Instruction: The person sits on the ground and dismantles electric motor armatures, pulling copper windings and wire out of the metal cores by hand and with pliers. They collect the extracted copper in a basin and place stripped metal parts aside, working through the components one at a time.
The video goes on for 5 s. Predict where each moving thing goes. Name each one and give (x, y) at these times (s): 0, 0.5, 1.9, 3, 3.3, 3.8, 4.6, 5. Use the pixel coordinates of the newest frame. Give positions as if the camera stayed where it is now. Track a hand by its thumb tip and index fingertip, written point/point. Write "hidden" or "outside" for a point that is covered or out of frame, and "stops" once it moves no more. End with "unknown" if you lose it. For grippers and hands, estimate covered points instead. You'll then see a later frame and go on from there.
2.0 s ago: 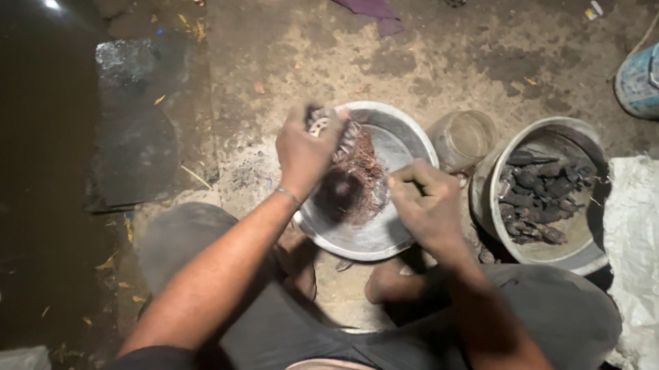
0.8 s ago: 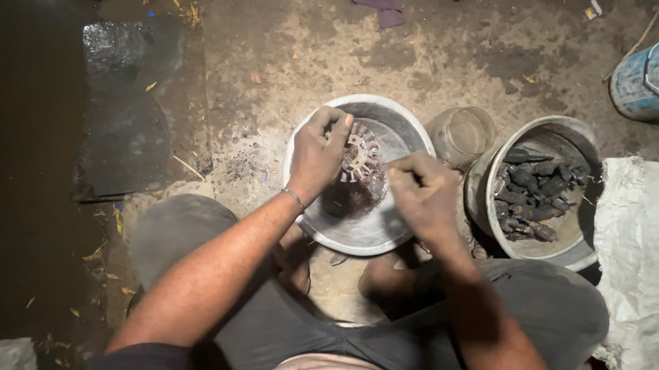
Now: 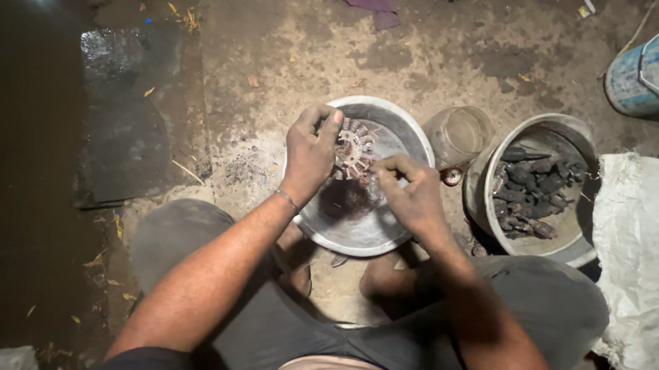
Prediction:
right hand: (386, 172)/(383, 164) (412, 166)/(408, 163) (408, 167)/(405, 164) (380, 180)/(380, 160) (395, 168)/(388, 165) (387, 177)/(387, 162) (392, 167)/(387, 164) (385, 177)/(388, 163)

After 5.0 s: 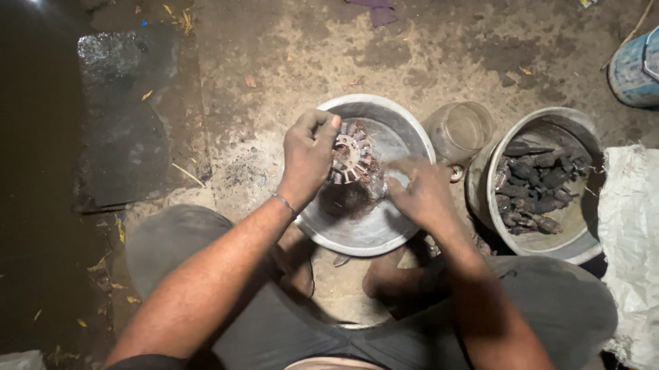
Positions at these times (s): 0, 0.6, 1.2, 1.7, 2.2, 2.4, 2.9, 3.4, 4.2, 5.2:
round slotted motor core with copper windings: (344, 152) (344, 153) (346, 155) (345, 154) (343, 154) (345, 156) (342, 152) (331, 153) (335, 158) (327, 155)
left hand: (336, 120)/(335, 127) (336, 120)/(334, 127) (337, 123)/(335, 128) (338, 121)/(337, 128) (334, 120)/(335, 129) (336, 120)/(335, 127) (334, 119)/(332, 127) (317, 142)/(320, 131) (325, 125)/(325, 130) (318, 150)/(319, 126)
right hand: (386, 176)/(388, 162) (406, 167)/(402, 166) (390, 167)/(390, 163) (385, 176)/(385, 168) (381, 172)/(379, 167) (382, 171)/(379, 167) (405, 166)/(403, 168) (360, 180)/(362, 170) (382, 172)/(383, 171) (366, 174)/(368, 173)

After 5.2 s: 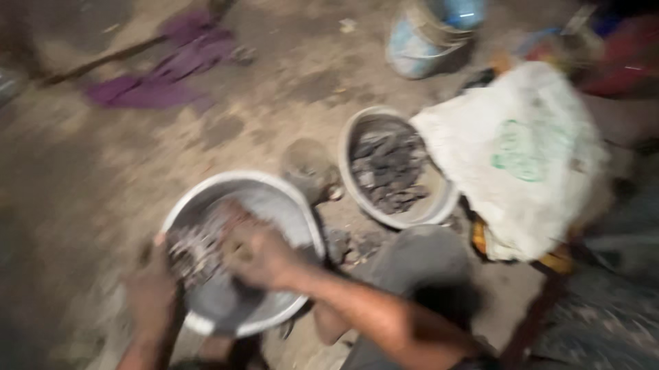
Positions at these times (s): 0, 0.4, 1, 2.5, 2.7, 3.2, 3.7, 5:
round slotted motor core with copper windings: (192, 255) (194, 252) (200, 252) (193, 253) (179, 249) (189, 252) (199, 252) (189, 254)
left hand: (178, 256)/(167, 235) (164, 233)/(174, 237) (171, 239)/(178, 241) (167, 230)/(176, 234) (152, 229)/(159, 233) (163, 229)/(169, 233) (172, 231)/(174, 230) (156, 233)/(166, 238)
right hand: (225, 255)/(228, 252) (231, 252)/(230, 246) (240, 241)/(244, 238) (228, 247)/(225, 240) (237, 244)/(233, 241) (246, 235)/(243, 231) (240, 228)/(245, 225) (240, 246)/(233, 242)

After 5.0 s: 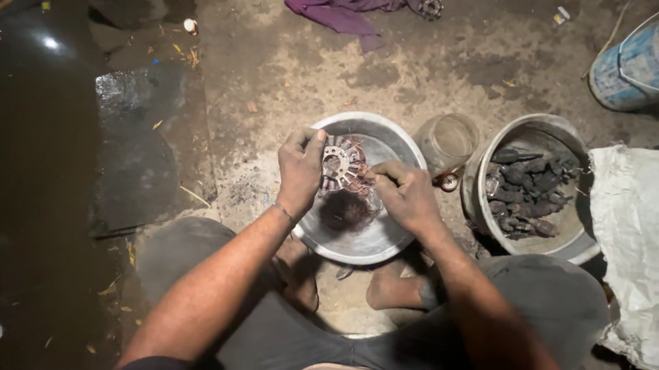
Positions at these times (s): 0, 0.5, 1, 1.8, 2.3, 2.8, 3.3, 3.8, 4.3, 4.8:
round slotted motor core with copper windings: (335, 163) (337, 161) (335, 167) (339, 166) (338, 161) (338, 159) (343, 163) (345, 162) (339, 170) (351, 178)
left hand: (321, 132)/(324, 141) (326, 132)/(322, 136) (323, 149)/(323, 133) (327, 133)/(327, 137) (329, 132)/(328, 138) (324, 131)/(322, 133) (332, 138)/(331, 140) (327, 135)/(324, 136) (327, 142)/(326, 146) (337, 146)/(334, 146)
right hand: (379, 179)/(372, 174) (391, 171)/(382, 167) (385, 175)/(388, 169) (367, 187)/(365, 180) (376, 182)/(372, 176) (400, 170)/(397, 169) (383, 175)/(377, 169) (383, 173)/(383, 166) (373, 190)/(372, 182) (382, 175)/(380, 172)

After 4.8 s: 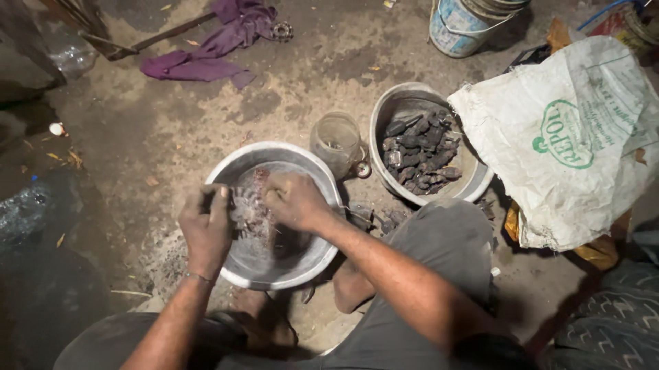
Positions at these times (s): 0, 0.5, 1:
round slotted motor core with copper windings: (245, 211) (223, 209) (228, 204)
left hand: (216, 189)/(216, 189) (199, 191)/(208, 193) (206, 183)/(214, 189)

